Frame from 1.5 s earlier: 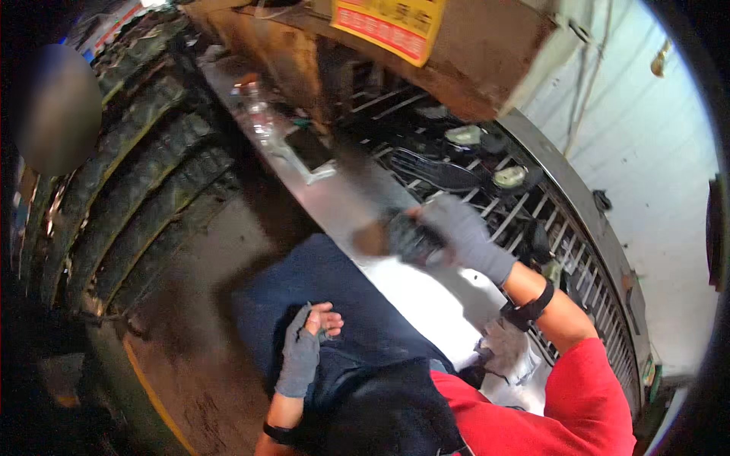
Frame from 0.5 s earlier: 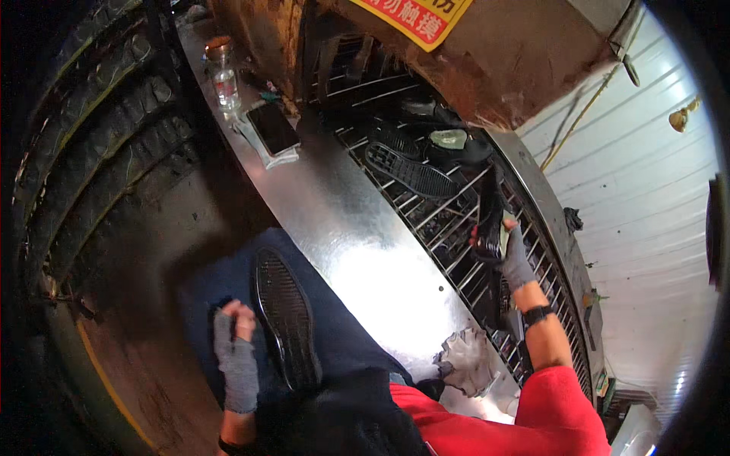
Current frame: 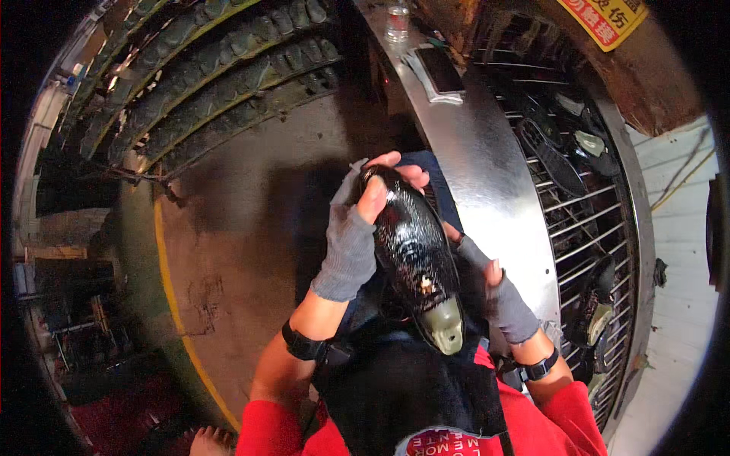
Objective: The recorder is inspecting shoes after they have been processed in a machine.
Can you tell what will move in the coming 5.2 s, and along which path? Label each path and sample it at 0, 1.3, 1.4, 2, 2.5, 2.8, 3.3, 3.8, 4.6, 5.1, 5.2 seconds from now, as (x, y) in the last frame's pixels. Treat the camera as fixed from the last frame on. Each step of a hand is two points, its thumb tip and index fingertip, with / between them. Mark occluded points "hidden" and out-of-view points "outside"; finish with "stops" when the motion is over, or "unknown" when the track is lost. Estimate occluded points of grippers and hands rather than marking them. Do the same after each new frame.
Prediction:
black rubber sole: hidden (379, 221) (378, 221) (418, 228) (392, 208) (402, 233) (394, 255) (403, 337) (429, 219) (423, 216) (424, 210)
glossy black shoe on last: (411, 251) (388, 229) (387, 227) (380, 250) (411, 240) (438, 240) (409, 255) (424, 322) (379, 225) (386, 236) (392, 236)
left hand: (377, 172)/(394, 151) (333, 152)/(388, 136) (333, 153)/(388, 137) (394, 271)/(369, 173) (331, 291)/(357, 174) (415, 225)/(412, 187) (384, 268)/(386, 228) (397, 256)/(407, 282) (346, 178)/(388, 189) (339, 243)/(375, 202) (349, 246)/(373, 201)
right hand: (487, 264)/(437, 231) (438, 221)/(403, 230) (439, 221)/(403, 229) (430, 247)/(398, 266) (498, 222)/(479, 215) (451, 272)/(440, 207) (415, 314)/(420, 236) (430, 376)/(434, 299) (368, 394)/(363, 338) (390, 265)/(413, 177) (394, 264)/(411, 173)

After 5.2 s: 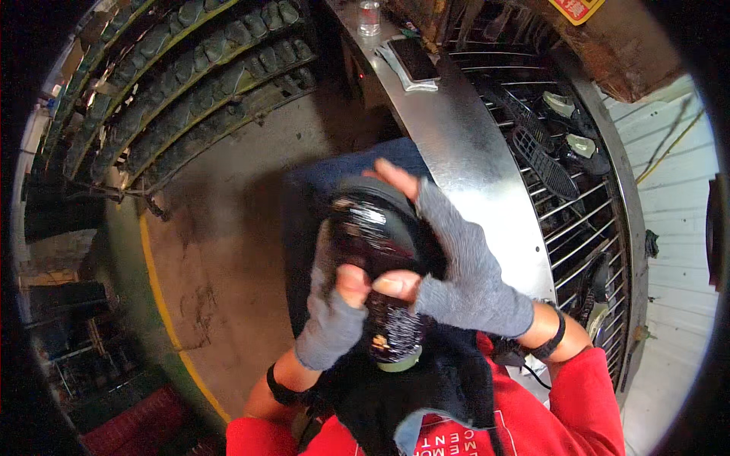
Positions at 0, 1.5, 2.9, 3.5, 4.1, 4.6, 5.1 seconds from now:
black rubber sole: (413, 214) (520, 215) hidden hidden hidden hidden hidden
glossy black shoe on last: (384, 262) (545, 221) (592, 278) stops
black rubber sole: (544, 163) (544, 163) (405, 221) (409, 242) (390, 246) (354, 207) (358, 227)
glossy black shoe on last: (586, 153) (586, 153) (574, 165) (533, 229) (446, 237) (406, 233) (386, 239)
left hand: (340, 266)/(360, 211) (385, 224)/(398, 218) (380, 246)/(369, 240) (400, 200)/(405, 175) (403, 168)/(394, 143) (316, 147)/(360, 127) (318, 157)/(370, 139)
right hand: (387, 281)/(397, 183) (559, 229)/(537, 221) (586, 154)/(578, 160) (559, 256)/(529, 233) (476, 232)/(432, 242) (450, 210)/(399, 231) (427, 217)/(388, 226)

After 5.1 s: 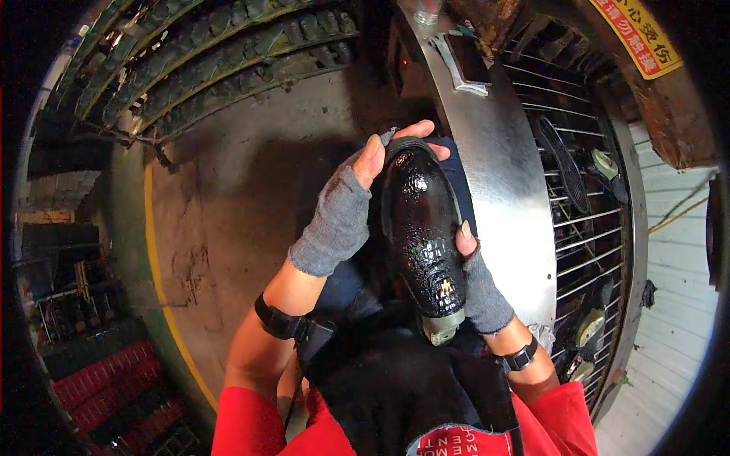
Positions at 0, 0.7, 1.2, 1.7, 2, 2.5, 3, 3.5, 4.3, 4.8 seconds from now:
black rubber sole: (388, 217) (426, 223) (433, 233) (416, 236) (405, 270) (414, 340) (417, 263) (444, 232) (424, 198) (382, 263)
glossy black shoe on last: (424, 237) (414, 266) (484, 268) (463, 257) (453, 297) (463, 348) (446, 259) (412, 256) (469, 286) (429, 265)
left hand: (367, 132)/(421, 126) (412, 295)/(384, 169) (379, 320)/(439, 186) (416, 239)/(427, 209) (434, 319)/(417, 236) (418, 257)/(425, 293) (380, 186)/(409, 220) (359, 159)/(399, 166) (405, 279)/(408, 212) (388, 105)/(434, 127)
right hand: (461, 220)/(416, 221) (445, 250)/(405, 250) (541, 223)/(517, 201) (440, 303)/(450, 231) (427, 341)/(437, 249) (424, 381)/(446, 315) (494, 216)/(438, 229) (368, 403)/(373, 352) (431, 300)/(448, 165) (455, 213)/(401, 214)

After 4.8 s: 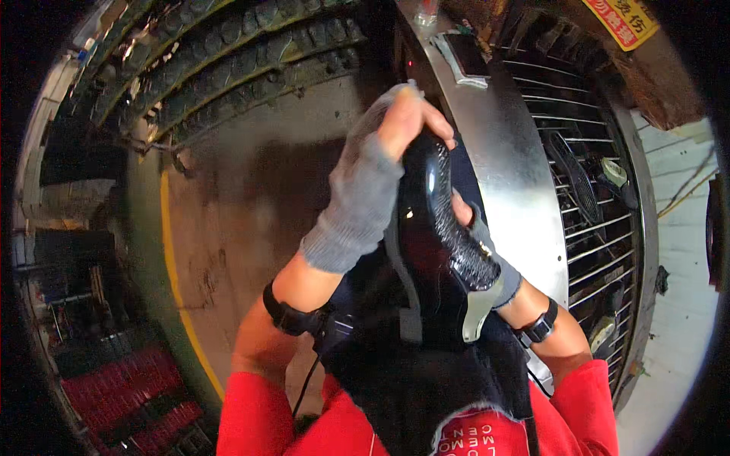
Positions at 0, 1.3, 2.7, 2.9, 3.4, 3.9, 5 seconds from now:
glossy black shoe on last: (439, 234) (611, 282) stops
black rubber sole: (574, 177) (565, 170) (431, 202) (437, 216) (439, 183) (420, 220) (392, 207)
glossy black shoe on last: (618, 180) (618, 180) (614, 223) (580, 247) (420, 241) (496, 223) (432, 231)
left hand: (396, 98)/(438, 119) (393, 206)/(402, 206) (425, 201)/(445, 209) (431, 201)/(447, 217) (375, 173)/(401, 142) (427, 158)/(427, 153) (437, 227)/(428, 135)
right hand: (464, 197)/(414, 201) (561, 195)/(584, 172) (624, 212)/(615, 202) (600, 249)/(576, 237) (483, 249)/(444, 218) (528, 216)/(487, 220) (465, 226)/(426, 236)

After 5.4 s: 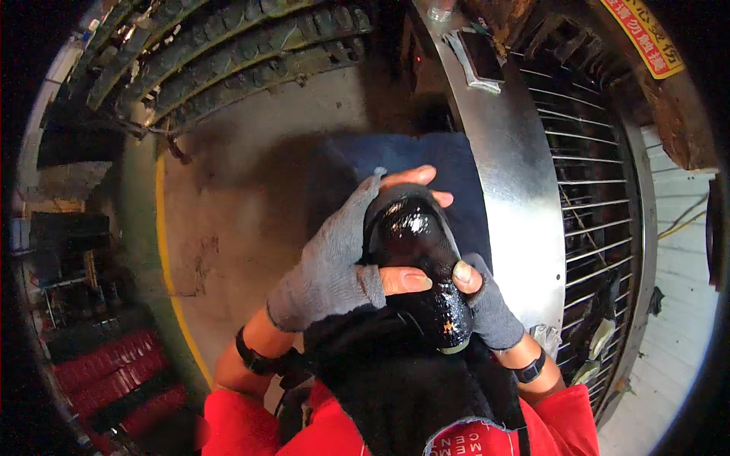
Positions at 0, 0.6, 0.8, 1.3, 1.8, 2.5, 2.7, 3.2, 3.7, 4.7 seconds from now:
black rubber sole: (439, 222) (440, 226) (462, 230) (427, 241) (418, 328) (418, 362) (449, 211) (427, 240) (428, 196) (398, 289)
glossy black shoe on last: (420, 264) (458, 266) (501, 244) (465, 256) (458, 340) (462, 313) (407, 230) (384, 256) (408, 276) (430, 262)
left hand: (426, 289)/(417, 175) (333, 306)/(441, 184) (463, 242)/(461, 166) (433, 261)/(431, 212) (430, 269)/(437, 283) (405, 206)/(418, 188) (378, 173)/(419, 177) (316, 201)/(415, 212) (375, 267)/(365, 205) (381, 192)/(374, 149)
right hand: (450, 259)/(425, 275) (536, 230)/(510, 221) (507, 258)/(505, 196) (440, 302)/(456, 220) (443, 382)/(459, 294) (518, 280)/(455, 253) (368, 404)/(366, 349) (427, 294)/(428, 270) (406, 285)/(427, 168) (449, 269)/(431, 252)

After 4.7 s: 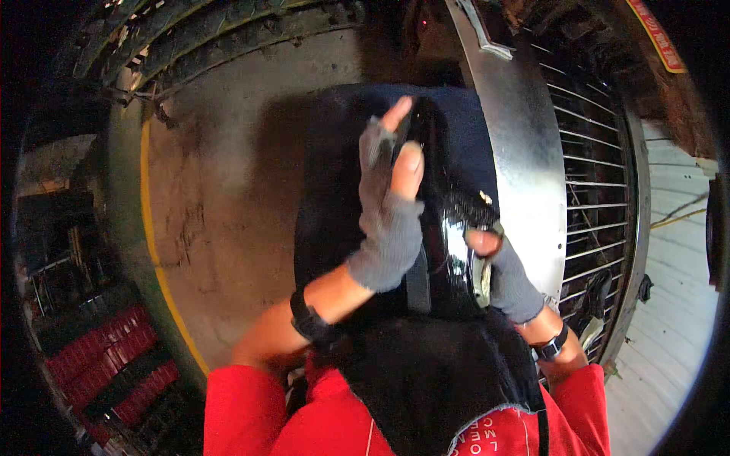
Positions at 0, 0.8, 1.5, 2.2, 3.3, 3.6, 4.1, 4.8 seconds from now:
black rubber sole: (415, 245) (427, 203) (441, 148) (565, 228) hidden hidden hidden hidden
glossy black shoe on last: (451, 217) (420, 142) (402, 139) (582, 235) hidden hidden hidden hidden
left hand: (409, 132)/(397, 92) (407, 156)/(390, 132) (364, 118)/(414, 103) (414, 182)/(409, 173) (265, 148)/(255, 135) (231, 154)/(234, 160) (201, 155)/(195, 171) (257, 174)/(246, 147)
right hand: (468, 226)/(445, 209) (451, 147)/(438, 133) (489, 130)/(426, 113) (593, 236)/(584, 234) (520, 124)/(536, 106) (517, 126)/(529, 118) (517, 121)/(531, 105) (517, 122)/(532, 105)

